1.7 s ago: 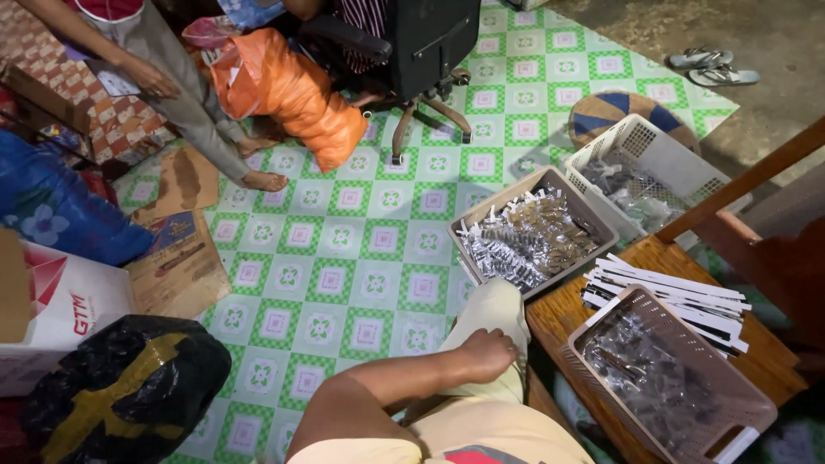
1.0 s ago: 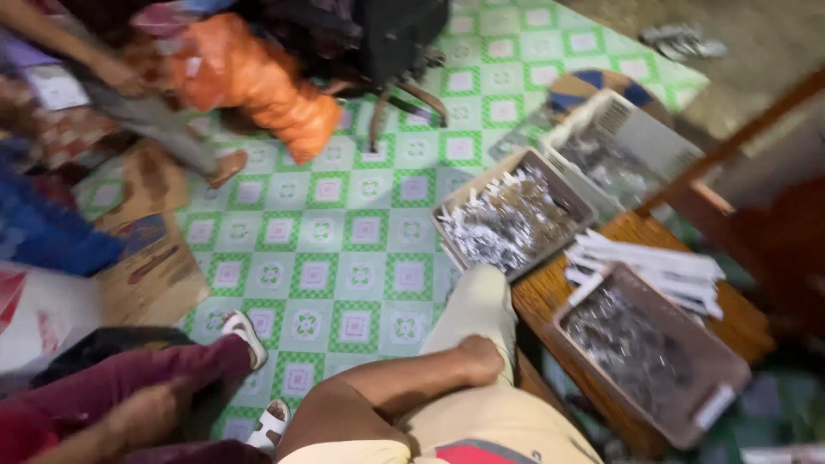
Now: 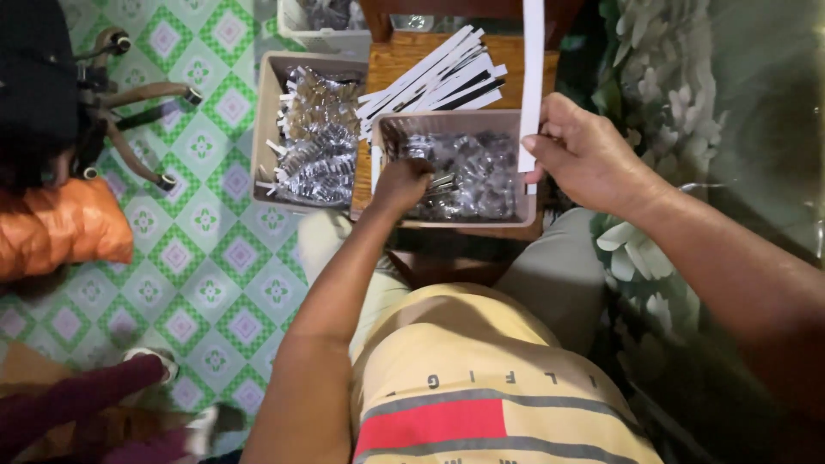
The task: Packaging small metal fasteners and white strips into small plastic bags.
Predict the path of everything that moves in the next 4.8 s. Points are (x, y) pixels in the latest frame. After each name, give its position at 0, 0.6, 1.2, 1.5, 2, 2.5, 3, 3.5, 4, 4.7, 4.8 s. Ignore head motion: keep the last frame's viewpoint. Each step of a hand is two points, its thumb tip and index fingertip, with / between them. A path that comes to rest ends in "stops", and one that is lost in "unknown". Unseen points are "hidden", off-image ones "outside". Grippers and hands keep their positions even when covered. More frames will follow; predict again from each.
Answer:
long white paper strip: (534, 64) (520, 44) (512, 43) (514, 47) (518, 48) (523, 27) (461, 19) (482, 34) (492, 57) (432, 76) (428, 84)
small clear plastic packet: hidden hidden hidden hidden (448, 157) (473, 153) (471, 160) (473, 140) (487, 165) (483, 192) (488, 198)
left hand: (435, 177)/(436, 172) (457, 184)/(471, 164) (459, 173)/(465, 169) (450, 161)/(453, 156) (452, 144)/(452, 137) (471, 143)/(466, 126) (477, 139)/(472, 102) (461, 155)/(443, 99) (470, 154)/(472, 147) (458, 163)/(486, 163) (473, 172)/(497, 182)
right hand: (526, 141)/(520, 125) (519, 124)/(516, 114) (517, 116)/(520, 119) (517, 114)/(524, 117) (520, 113)/(523, 108) (533, 105)/(512, 87) (486, 171)/(489, 158) (493, 146)/(496, 141) (513, 136)/(498, 139) (496, 174)/(500, 177) (496, 177)/(500, 180)

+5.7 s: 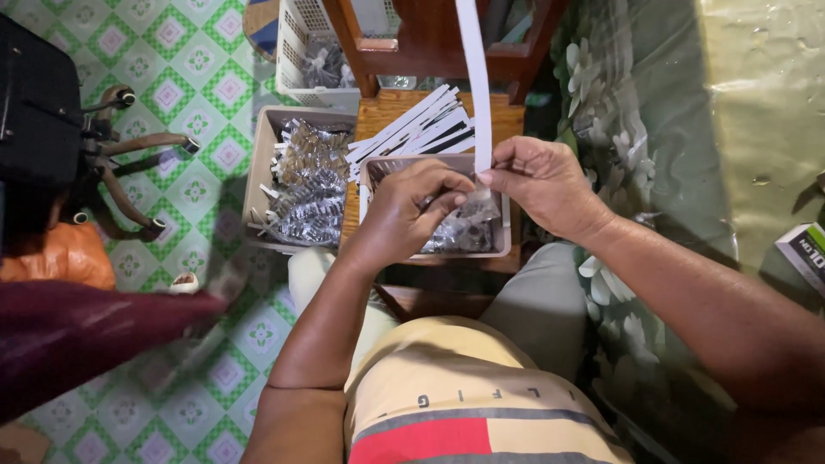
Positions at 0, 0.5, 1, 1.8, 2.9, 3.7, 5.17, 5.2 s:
long white paper strip: (478, 77) (473, 87) (470, 82) (422, 71) (438, 28) (436, 59) (424, 24) (422, 21)
left hand: (466, 198)/(471, 189) (471, 193)/(462, 170) (471, 189)/(462, 189) (469, 183)/(453, 183) (470, 176)/(459, 179) (473, 175)/(458, 177) stops
right hand: (477, 178)/(485, 158) (477, 177)/(486, 162) (465, 190)/(473, 163) (478, 184)/(481, 173) (484, 183)/(483, 178) (484, 183)/(480, 173) (487, 189)/(484, 181) (487, 189)/(485, 182)

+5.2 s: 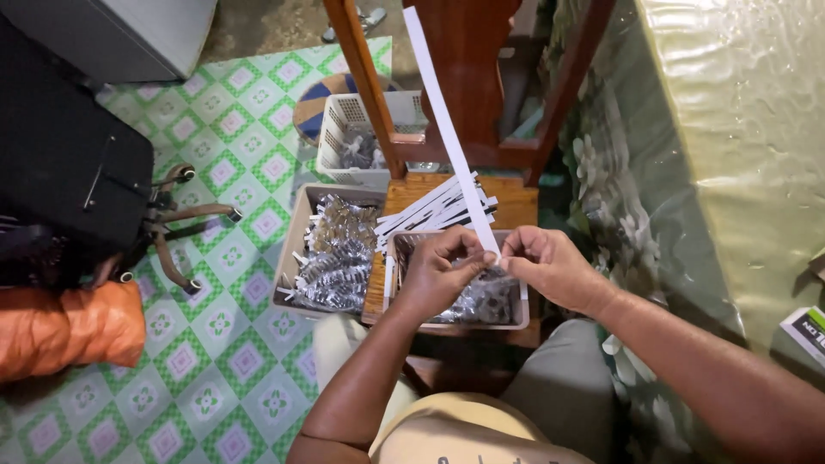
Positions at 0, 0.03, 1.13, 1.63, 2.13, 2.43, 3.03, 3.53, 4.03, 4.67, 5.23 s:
long white paper strip: (449, 135) (447, 133) (483, 198) (485, 185) (480, 184) (471, 184) (433, 197) (445, 185) (455, 167) (454, 175) (459, 173)
small clear plastic packet: (491, 278) (490, 277) (482, 281) (488, 279) (484, 282) (483, 284) (477, 295) (481, 300) stops
small metal stapler: hidden hidden (437, 295) (444, 292) (420, 247) (436, 268) (456, 281) (462, 280) stops
left hand: (493, 256)/(478, 259) (494, 257)/(478, 259) (462, 254)/(459, 254) (441, 297)/(442, 286) (419, 262)/(422, 238) (442, 286)/(441, 246) (453, 291)/(450, 269) (468, 294)/(457, 269) (479, 287)/(474, 252) (476, 292)/(473, 271) (474, 289)/(470, 266)
right hand: (502, 265)/(500, 258) (502, 265)/(500, 259) (505, 271)/(504, 266) (506, 270)/(507, 266) (509, 271)/(508, 268) (504, 274)/(504, 273) (493, 282)/(498, 285) (491, 279)/(499, 283) (492, 271)/(496, 277) (488, 279)/(490, 284) (477, 295)/(492, 249)

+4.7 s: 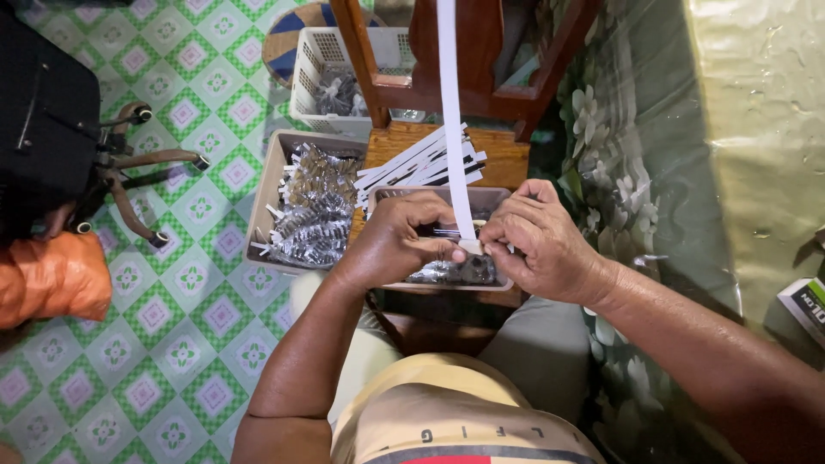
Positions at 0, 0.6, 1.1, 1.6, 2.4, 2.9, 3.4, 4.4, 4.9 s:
long white paper strip: (451, 119) (456, 117) (449, 117) (455, 119) (479, 137) (507, 127) (517, 142) stops
small clear plastic packet: (476, 263) (480, 263) (479, 261) (485, 258) (494, 252) (501, 230) (509, 217) stops
small metal stapler: (451, 236) (456, 235) (457, 236) (462, 234) (471, 239) (435, 237) (427, 262) (421, 270) (421, 270)
left hand: (470, 253)/(467, 230) (467, 250)/(464, 225) (474, 253)/(461, 239) (482, 251)/(464, 235) (485, 263)/(475, 224) (445, 260)/(439, 226) (413, 267)/(422, 260) (427, 226)/(427, 215) (426, 223)/(418, 237)
right hand: (483, 239)/(486, 246) (470, 256)/(488, 207) (468, 257)/(490, 233) (483, 224)/(489, 203) (496, 210)/(502, 207) (505, 188)/(512, 191) (518, 179)/(525, 180) stops

